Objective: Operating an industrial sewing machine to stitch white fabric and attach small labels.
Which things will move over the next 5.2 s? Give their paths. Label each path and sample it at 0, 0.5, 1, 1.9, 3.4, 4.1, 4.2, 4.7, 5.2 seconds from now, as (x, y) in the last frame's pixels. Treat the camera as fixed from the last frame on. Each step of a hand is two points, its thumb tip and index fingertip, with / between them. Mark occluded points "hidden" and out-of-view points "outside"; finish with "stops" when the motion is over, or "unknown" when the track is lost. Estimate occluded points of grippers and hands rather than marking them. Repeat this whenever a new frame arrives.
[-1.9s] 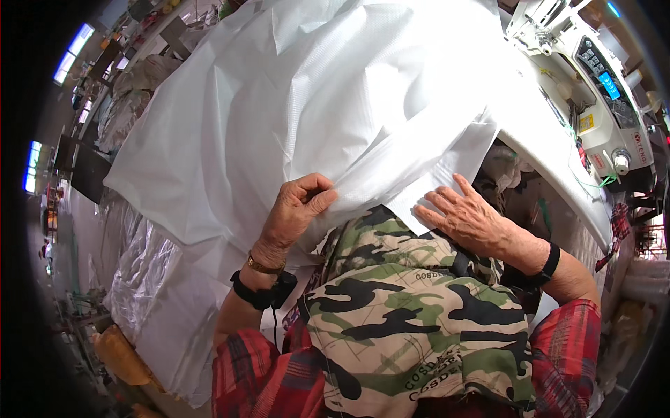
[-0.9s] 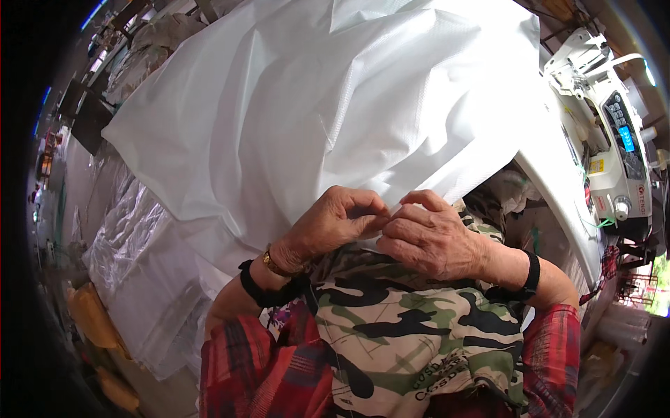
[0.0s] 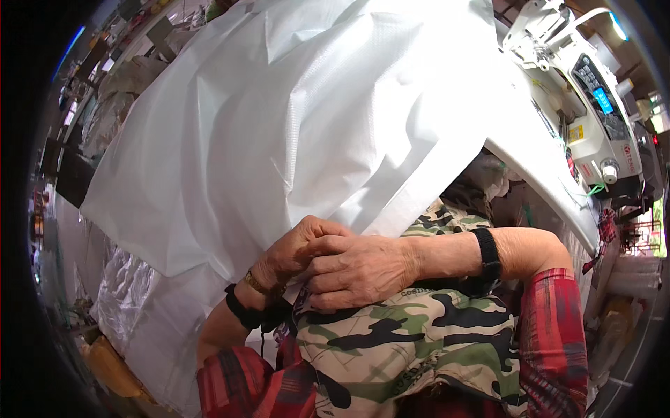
large white fabric sheet: (293, 131) (304, 133) (338, 98) (332, 109) (341, 90) (337, 88) stops
left hand: (345, 246)/(354, 252) (364, 233)/(349, 249) (333, 231)/(330, 232) (392, 293)/(386, 288) (444, 248)/(440, 243) (458, 202)/(456, 197) (455, 192)/(453, 188) (453, 189)/(454, 185) (477, 168)/(464, 175)
right hand: (335, 304)/(316, 300) (324, 314)/(296, 313) (463, 156)/(473, 136) (485, 94)/(481, 98) (483, 98)/(482, 93) (481, 94)/(480, 94) (485, 93)/(483, 93) (484, 103)/(481, 101) (488, 91)/(492, 92)

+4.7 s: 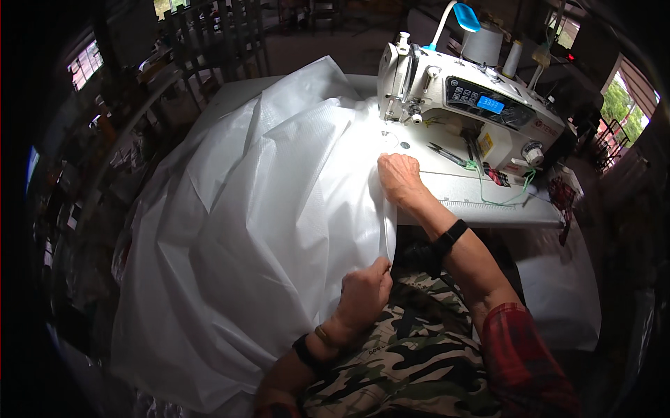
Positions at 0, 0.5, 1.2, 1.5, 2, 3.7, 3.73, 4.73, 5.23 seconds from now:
left hand: (387, 272)/(387, 268) (399, 246)/(391, 256) (396, 249)/(385, 254) (385, 257)/(378, 262) (392, 261)/(387, 267) (399, 213)/(398, 220) (398, 213)/(398, 220) (399, 207)/(394, 213) (391, 234)/(389, 230)
right hand: (391, 174)/(388, 173) (390, 160)/(396, 157) (355, 269)/(350, 260) (364, 280)/(358, 278) (385, 158)/(395, 163) (395, 175)/(400, 164) (395, 175)/(400, 164) (389, 185)/(396, 200) (396, 192)/(404, 202)

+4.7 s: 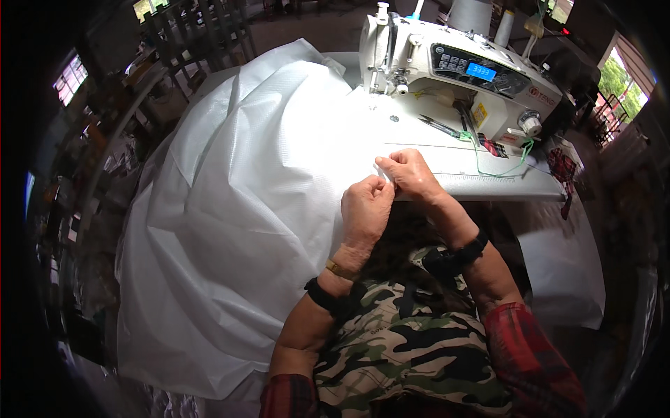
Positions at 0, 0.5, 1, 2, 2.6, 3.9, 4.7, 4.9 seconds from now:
large white fabric sheet: (243, 214) (245, 213) (251, 208) (236, 192) (238, 201) (222, 177) (228, 179) (231, 176)
left hand: (390, 183)/(385, 190) (384, 212)/(381, 208) (387, 229)/(387, 229) (355, 185)/(352, 181) (305, 298)/(301, 288) (355, 168)/(354, 156) (364, 159)/(366, 152) (361, 161)/(361, 156)
right hand: (379, 160)/(387, 176) (386, 168)/(396, 178) (396, 181)/(396, 169) (362, 155)/(363, 154) (378, 155)/(378, 155) (366, 140)/(366, 140) (380, 137)/(371, 134) (375, 143)/(371, 142)

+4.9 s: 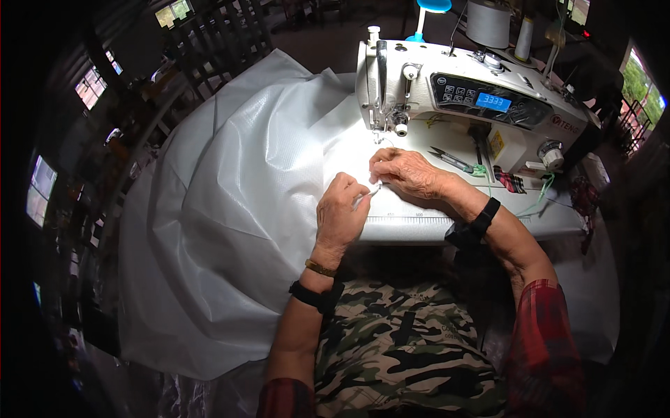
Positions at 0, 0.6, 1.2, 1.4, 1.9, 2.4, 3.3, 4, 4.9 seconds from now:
large white fabric sheet: (236, 214) (248, 203) (248, 201) (247, 195) (253, 194) (258, 192) (258, 189) (257, 194) (251, 200)
left hand: (366, 200)/(365, 195) (338, 263)/(327, 252) (316, 251)/(314, 246) (312, 262)/(312, 257) (362, 237)/(349, 232) (331, 203)/(330, 205) (360, 190)/(357, 187) (370, 196)/(362, 186) (368, 207)/(364, 192)

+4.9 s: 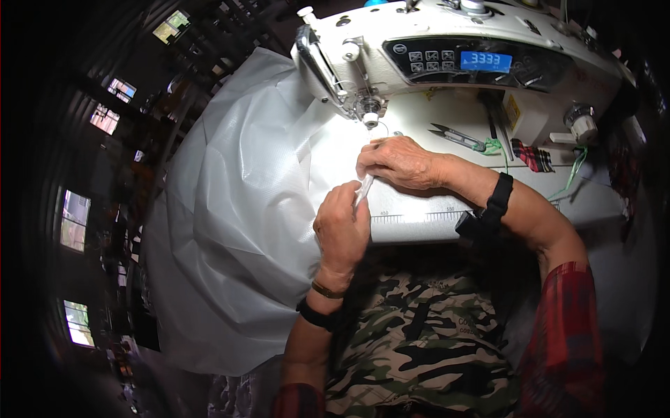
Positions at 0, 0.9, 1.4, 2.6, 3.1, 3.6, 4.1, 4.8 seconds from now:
large white fabric sheet: (243, 214) (251, 215) (248, 218) (246, 214) (266, 202) (262, 216) (263, 258) (244, 261)
left hand: (366, 203)/(359, 187) (375, 222)/(375, 216) (375, 201)/(372, 201) (366, 170)/(366, 168) (244, 146)/(239, 126) (254, 166)/(249, 161) (248, 293)/(246, 294) (384, 351)/(392, 338)
right hand: (368, 172)/(369, 171) (379, 174)/(378, 158) (382, 165)/(385, 152) (389, 155)/(386, 144) (391, 159)/(390, 147) (381, 159)/(375, 153) (399, 141)/(396, 135) (325, 284)/(327, 275)

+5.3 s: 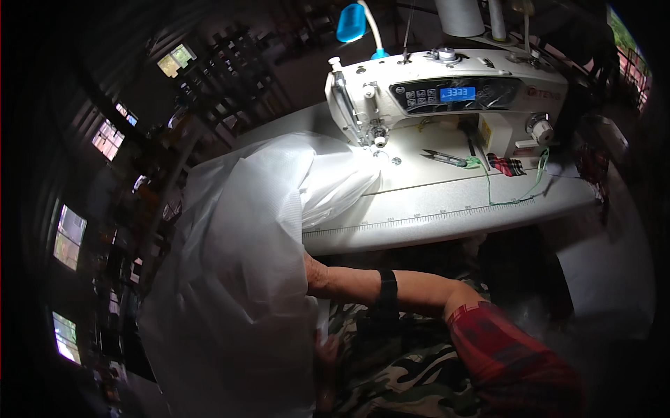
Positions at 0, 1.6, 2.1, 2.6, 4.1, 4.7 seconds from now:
large white fabric sheet: (241, 266) (170, 235) (157, 239) (188, 279) (276, 274) (291, 243)
right hand: (259, 283)/(245, 262) (244, 224)/(234, 208) (265, 220)/(254, 210) (321, 325)/(311, 323) (363, 172)/(369, 164) (381, 192)/(378, 182)

